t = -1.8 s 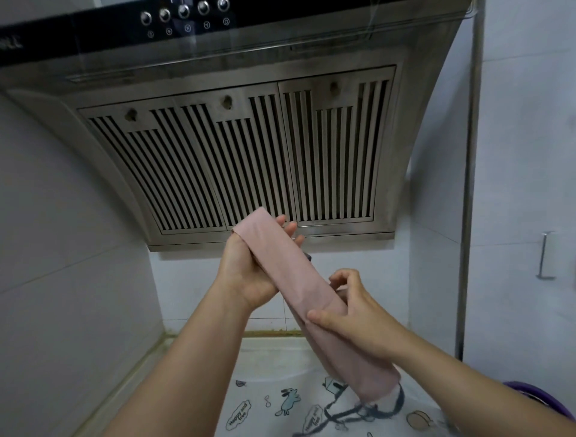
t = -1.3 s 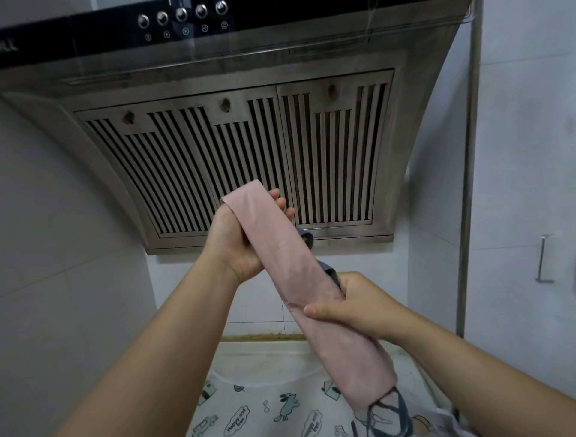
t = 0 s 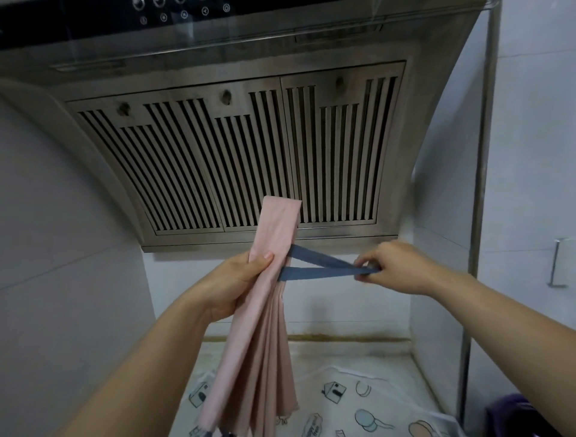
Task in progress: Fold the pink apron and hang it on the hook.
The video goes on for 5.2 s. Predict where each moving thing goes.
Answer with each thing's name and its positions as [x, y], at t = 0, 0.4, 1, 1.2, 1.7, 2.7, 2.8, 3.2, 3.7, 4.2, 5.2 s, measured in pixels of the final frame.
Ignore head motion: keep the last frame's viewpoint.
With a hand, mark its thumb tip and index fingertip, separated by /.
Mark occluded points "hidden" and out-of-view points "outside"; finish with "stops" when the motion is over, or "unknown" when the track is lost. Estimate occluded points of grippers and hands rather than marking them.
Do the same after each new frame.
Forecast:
pink apron with blue straps: [261, 311] [279, 309] [283, 294] [290, 297] [319, 305] [311, 279] [316, 278] [324, 273] [336, 291] [357, 287] [371, 342]
left hand: [275, 254]/[283, 266] [265, 252]/[281, 263] [269, 254]/[281, 252] [277, 262]/[284, 252] [307, 273]/[321, 260] [292, 281]/[300, 233] [296, 296]/[294, 228] [312, 270]/[286, 216] [320, 275]/[327, 250] [238, 238]/[231, 240] [360, 349]/[343, 303]
right hand: [354, 274]/[352, 273] [299, 279]/[309, 281] [300, 330]/[299, 324] [306, 296]/[296, 311] [304, 277]/[292, 277] [328, 296]/[352, 267] [330, 298]/[345, 259] [332, 295]/[342, 253] [327, 304]/[337, 286] [353, 296]/[367, 287] [342, 350]/[346, 317]

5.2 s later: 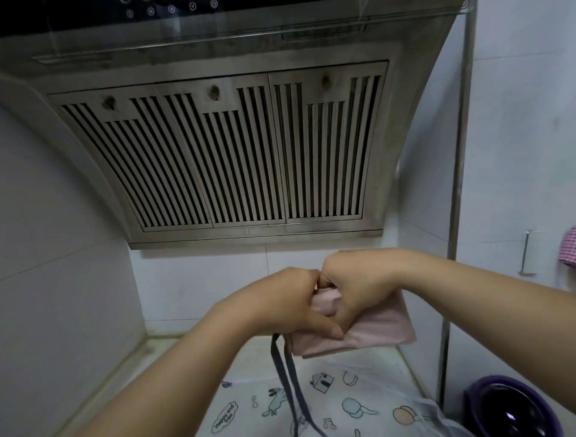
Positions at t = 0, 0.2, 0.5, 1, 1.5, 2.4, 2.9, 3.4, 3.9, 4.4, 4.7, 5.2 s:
pink apron with blue straps: [356, 326] [329, 320] [288, 249] [285, 275] [346, 374] [318, 364] [321, 356] [342, 322] [309, 271] [287, 262] [311, 311] [351, 315]
left hand: [345, 334]/[329, 292] [322, 329]/[305, 323] [292, 256]/[293, 260] [291, 284]/[288, 298] [320, 377]/[321, 364] [300, 371]/[330, 348] [308, 355]/[310, 349] [332, 326]/[344, 287] [298, 279]/[287, 268] [274, 270]/[268, 265] [306, 296]/[312, 285] [331, 310]/[340, 263]
right hand: [328, 334]/[332, 304] [328, 310]/[328, 281] [288, 300]/[295, 287] [324, 289]/[342, 310] [323, 302]/[349, 302] [334, 317]/[363, 326] [306, 309]/[313, 316] [331, 255]/[333, 266] [331, 275]/[333, 291] [319, 288]/[330, 299] [301, 283]/[318, 281] [317, 276]/[330, 287]

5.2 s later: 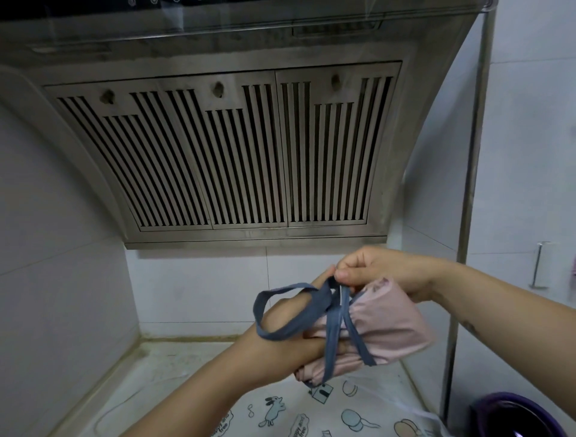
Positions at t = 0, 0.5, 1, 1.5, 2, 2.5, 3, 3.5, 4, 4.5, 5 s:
pink apron with blue straps: [362, 332] [303, 277] [311, 281] [324, 348] [331, 375] [329, 328] [327, 330] [333, 308] [346, 311] [336, 299] [321, 290]
left hand: [339, 324]/[349, 273] [288, 284]/[276, 264] [302, 289]/[298, 264] [311, 337]/[320, 322] [300, 368]/[295, 352] [303, 282]/[303, 276] [293, 314]/[306, 293] [316, 272]/[284, 245] [333, 303]/[338, 296] [326, 290]/[331, 286] [311, 285]/[311, 273]
right hand: [326, 289]/[338, 300] [325, 281]/[337, 304] [317, 292]/[327, 287] [332, 321]/[345, 331] [315, 348]/[328, 343] [322, 305]/[331, 309] [309, 317]/[317, 314] [326, 282]/[334, 289] [328, 272]/[340, 274] [319, 261]/[319, 273] [313, 274]/[308, 275]

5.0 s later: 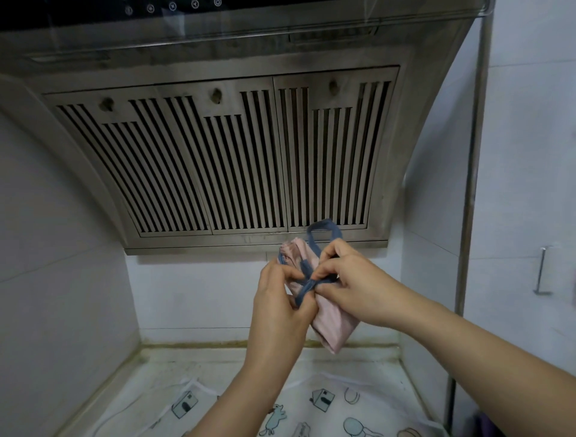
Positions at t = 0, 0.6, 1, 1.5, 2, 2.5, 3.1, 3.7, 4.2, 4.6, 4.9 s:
pink apron with blue straps: [320, 297] [328, 309] [312, 280] [308, 273] [310, 272] [339, 281] [340, 283] [323, 292] [334, 292] [344, 300] [348, 302]
left hand: [310, 292]/[309, 280] [313, 291]/[321, 293] [299, 265]/[307, 268] [303, 270]/[317, 252] [304, 271]/[304, 251] [326, 278]/[312, 258] [294, 269]/[299, 277] [289, 274]/[304, 279] [313, 283]/[313, 280] [309, 280]/[312, 288] [299, 281]/[304, 289]
right hand: [311, 281]/[306, 282] [322, 299]/[318, 302] [309, 280]/[308, 270] [306, 270]/[304, 282] [308, 301]/[302, 301] [319, 258]/[313, 271] [334, 254]/[318, 270] [312, 268]/[306, 264] [316, 271]/[310, 270] [326, 273]/[318, 279] [328, 285]/[322, 279]

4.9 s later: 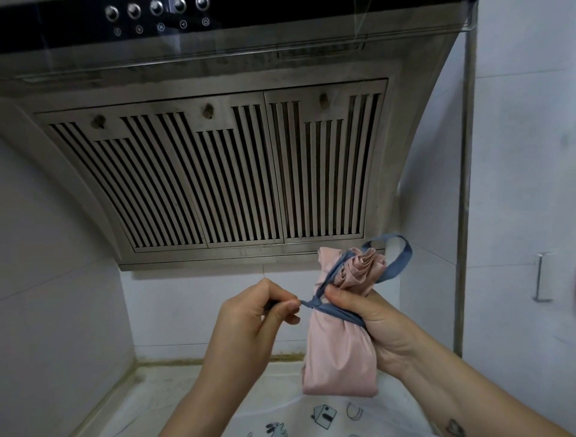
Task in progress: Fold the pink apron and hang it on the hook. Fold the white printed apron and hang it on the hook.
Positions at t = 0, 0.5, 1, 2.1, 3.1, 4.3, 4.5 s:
pink apron with blue straps: [342, 320] [341, 315] [381, 286] outside outside hidden hidden
left hand: [293, 298]/[297, 307] [348, 268]/[342, 255] [368, 239]/[370, 247] outside outside outside outside
right hand: [320, 305]/[316, 296] [315, 296]/[311, 286] [437, 221]/[438, 226] outside outside outside outside

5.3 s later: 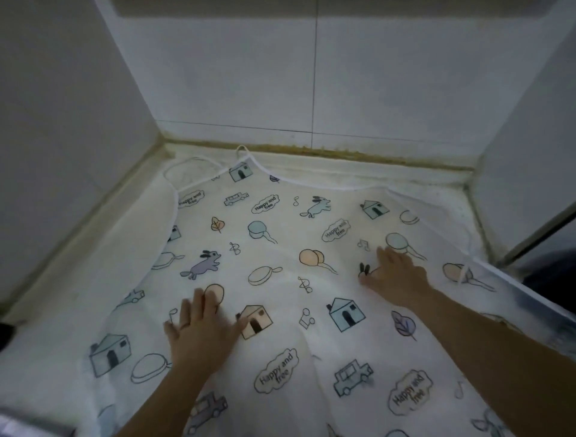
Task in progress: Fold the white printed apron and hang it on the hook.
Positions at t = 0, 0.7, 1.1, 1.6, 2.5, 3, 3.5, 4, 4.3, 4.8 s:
white printed apron: [311, 338] [310, 300] [357, 43] [310, 235] outside [315, 296] [306, 219] [281, 275] [299, 320] [300, 311]
left hand: [245, 312]/[213, 288] [180, 198]/[166, 225] unknown
right hand: [362, 274]/[379, 244] [411, 172]/[422, 169] unknown

